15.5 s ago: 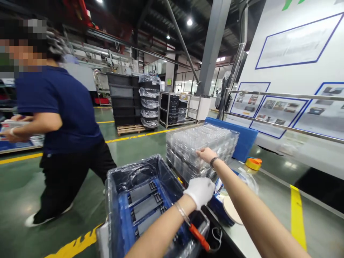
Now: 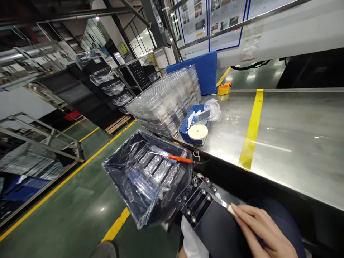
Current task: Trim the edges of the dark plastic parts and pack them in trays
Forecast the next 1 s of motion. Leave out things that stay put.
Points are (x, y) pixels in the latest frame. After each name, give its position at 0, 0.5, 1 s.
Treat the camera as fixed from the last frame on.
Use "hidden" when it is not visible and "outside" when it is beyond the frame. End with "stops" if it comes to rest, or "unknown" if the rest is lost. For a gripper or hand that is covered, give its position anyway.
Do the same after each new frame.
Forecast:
small trimming knife: hidden (231, 209) (242, 209)

